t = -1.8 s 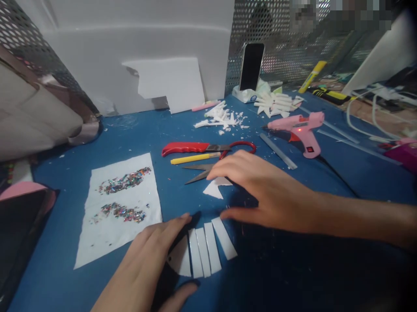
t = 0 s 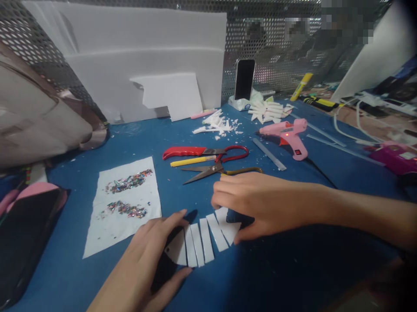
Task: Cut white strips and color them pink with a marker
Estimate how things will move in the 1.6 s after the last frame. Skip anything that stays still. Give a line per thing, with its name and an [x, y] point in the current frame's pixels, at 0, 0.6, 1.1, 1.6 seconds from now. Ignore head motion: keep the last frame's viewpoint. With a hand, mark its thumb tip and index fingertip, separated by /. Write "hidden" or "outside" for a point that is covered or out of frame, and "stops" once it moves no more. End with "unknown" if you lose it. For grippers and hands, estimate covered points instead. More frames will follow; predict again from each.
left hand: [180, 258]/[183, 217] [182, 259]/[186, 218] [183, 265]/[185, 221] [182, 269]/[185, 224]
right hand: [237, 239]/[225, 212] [235, 248]/[217, 215] [203, 113]/[203, 111] [193, 114]/[193, 107]

